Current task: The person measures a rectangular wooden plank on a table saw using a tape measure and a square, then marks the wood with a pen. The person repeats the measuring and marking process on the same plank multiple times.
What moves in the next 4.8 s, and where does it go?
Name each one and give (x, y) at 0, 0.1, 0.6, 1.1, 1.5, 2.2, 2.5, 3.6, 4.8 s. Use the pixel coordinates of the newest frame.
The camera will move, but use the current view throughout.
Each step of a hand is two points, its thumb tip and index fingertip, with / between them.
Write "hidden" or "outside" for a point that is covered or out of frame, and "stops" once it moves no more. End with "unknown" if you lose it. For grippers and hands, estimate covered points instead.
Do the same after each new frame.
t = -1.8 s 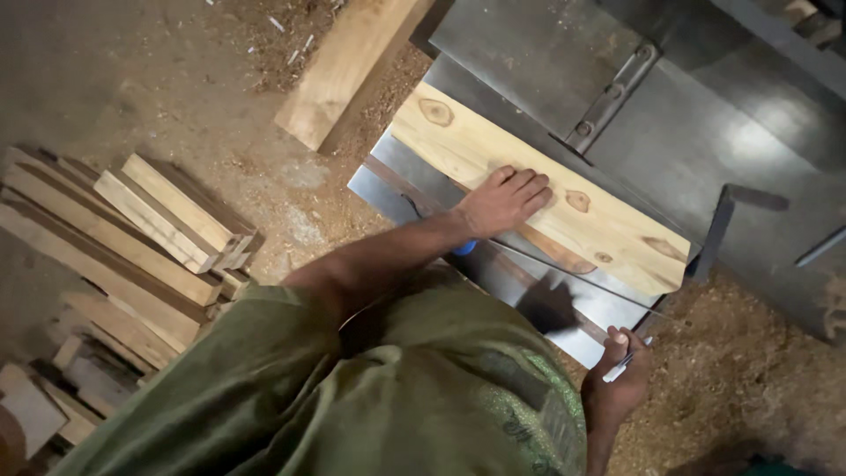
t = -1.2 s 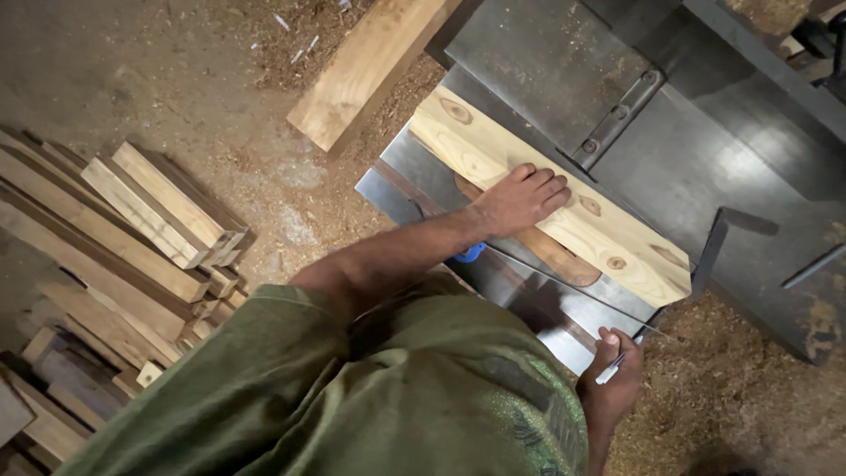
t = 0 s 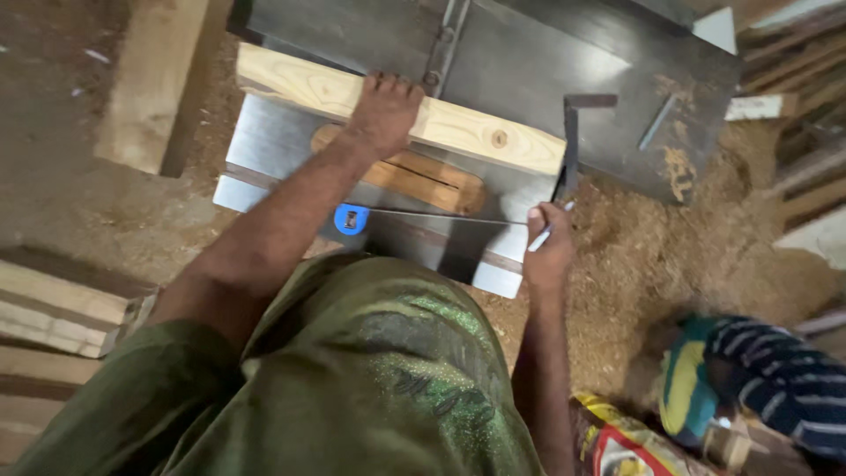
pale knotty wooden plank: (400, 111) (377, 120) (362, 114) (362, 114) (362, 114) (362, 114) (316, 102) (391, 29) (434, 69)
blue and white tape measure: (350, 219) (350, 219) (370, 230) (432, 231) (480, 248) (590, 207) (623, 144) (602, 143) (602, 143)
metal try square: (571, 127) (571, 127) (571, 127) (571, 127) (571, 127) (571, 127) (571, 127) (548, 108) (526, 62)
white and blue pen: (549, 229) (546, 221) (512, 265) (521, 264) (572, 309) (598, 242) (629, 164) (560, 198) (498, 252)
left hand: (403, 128)/(416, 92) (397, 135)/(407, 90) (377, 253)/(379, 223) (449, 242)/(443, 221) (510, 254)/(496, 244) (483, 184)/(470, 174) (352, 130)/(348, 154) (396, 87)/(352, 13) (477, 202)/(476, 174)
right hand: (535, 215)/(542, 208) (531, 210)/(541, 201) (497, 245)/(499, 241) (502, 245)/(513, 238) (556, 296)/(565, 280) (597, 222)/(592, 203) (615, 148)/(644, 147) (540, 188)/(549, 184) (493, 231)/(486, 236)

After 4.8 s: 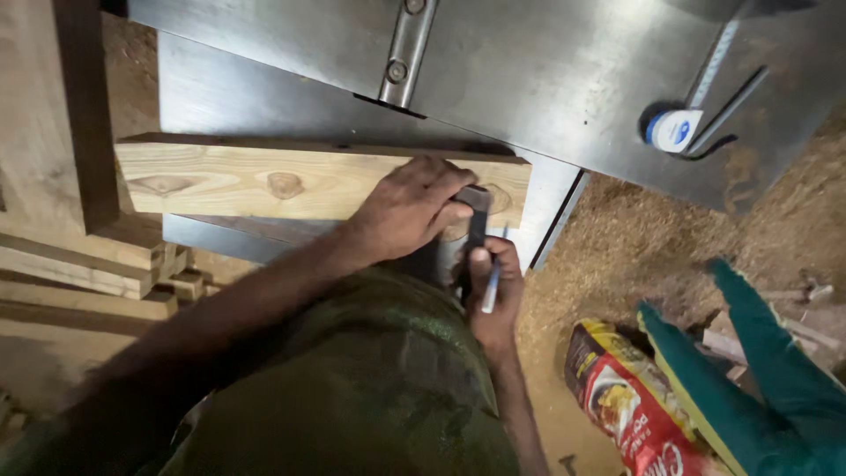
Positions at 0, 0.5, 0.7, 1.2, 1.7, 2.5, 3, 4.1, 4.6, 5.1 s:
pale knotty wooden plank: (324, 182) (345, 125) (350, 118) (347, 117) (341, 114) (341, 142) (334, 171) (184, 339) (255, 241) (251, 234)
metal try square: (477, 222) (493, 119) (496, 111) (493, 115) (487, 116) (479, 164) (479, 189) (523, 122) (528, 80) (528, 80)
white and blue pen: (494, 275) (513, 247) (515, 246) (503, 233) (496, 222) (507, 285) (516, 265) (572, 153) (545, 213) (518, 178)
left hand: (466, 214)/(467, 170) (472, 177)/(468, 144) (472, 176)/(467, 142) (471, 178)/(465, 140) (471, 175)/(462, 143) (468, 173)/(461, 143) (472, 173)/(463, 140) (352, 242)/(340, 161) (381, 185)/(363, 139) (375, 259)/(385, 231)
right hand: (487, 251)/(482, 247) (496, 222)/(498, 209) (496, 210)/(507, 203) (488, 196)/(501, 194) (481, 192)/(492, 186) (484, 249)/(489, 242) (486, 227)/(492, 224) (539, 143)/(568, 126) (530, 179)/(543, 161) (481, 192)/(519, 136)

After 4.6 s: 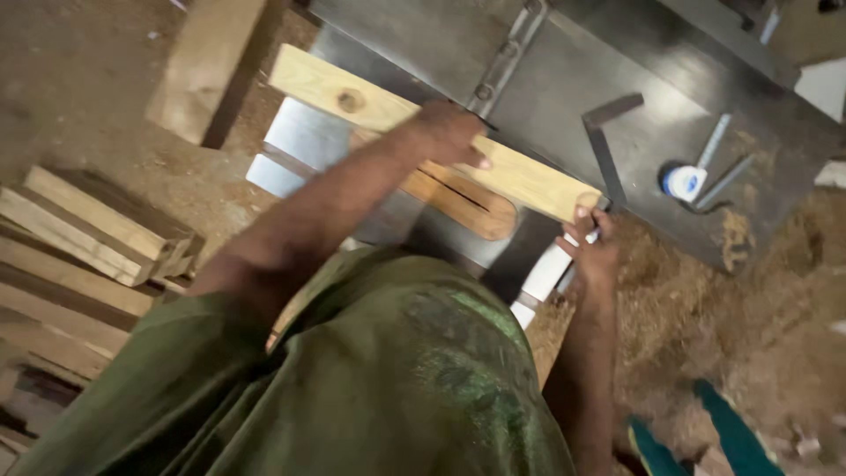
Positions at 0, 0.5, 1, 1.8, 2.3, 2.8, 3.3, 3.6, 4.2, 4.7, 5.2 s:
pale knotty wooden plank: (436, 135) (446, 124) (426, 146) (460, 156) (458, 163) (439, 166) (447, 163) (443, 163) (580, 109) (495, 183) (448, 162)
white and blue pen: (584, 249) (584, 199) (542, 265) (570, 286) (570, 297) (558, 308) (575, 309) (573, 317) (589, 329) (602, 339) (579, 300)
left hand: (482, 172)/(472, 142) (447, 236)/(457, 220) (419, 176)/(425, 174) (426, 171)/(432, 170) (440, 168)/(437, 177) (412, 154)/(447, 178) (414, 151)/(449, 180) (433, 155)/(449, 170) (510, 164)/(493, 79) (477, 180)/(495, 162) (426, 152)/(388, 110)
right hand: (582, 214)/(590, 210) (550, 205)/(596, 166) (502, 269)/(531, 242) (549, 269)/(525, 265) (544, 276)/(533, 268) (504, 304)/(552, 282) (519, 301)/(572, 294) (520, 310)/(568, 301) (726, 322)/(708, 295) (563, 319)/(606, 296) (543, 277)/(576, 262)

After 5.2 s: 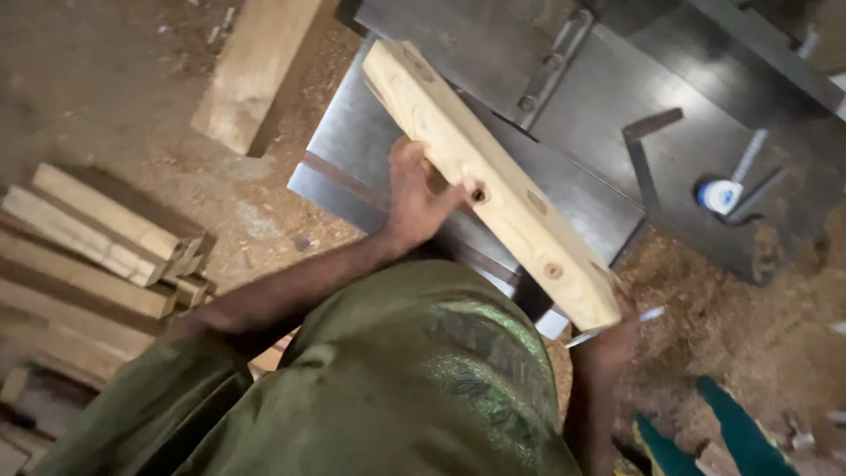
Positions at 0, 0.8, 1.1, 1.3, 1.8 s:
pale knotty wooden plank: (489, 188) (493, 190) (561, 220) (654, 208) (543, 86)
white and blue pen: (615, 328) (596, 342) (736, 364) outside (585, 292)
left hand: (471, 178)/(436, 137) (489, 183)/(482, 188) (533, 276)/(558, 202) (587, 223)/(614, 136) outside
right hand: (578, 303)/(611, 290) (592, 310)/(585, 293) (725, 338)/(733, 318) (768, 316)/(819, 278) (531, 283)/(591, 245)

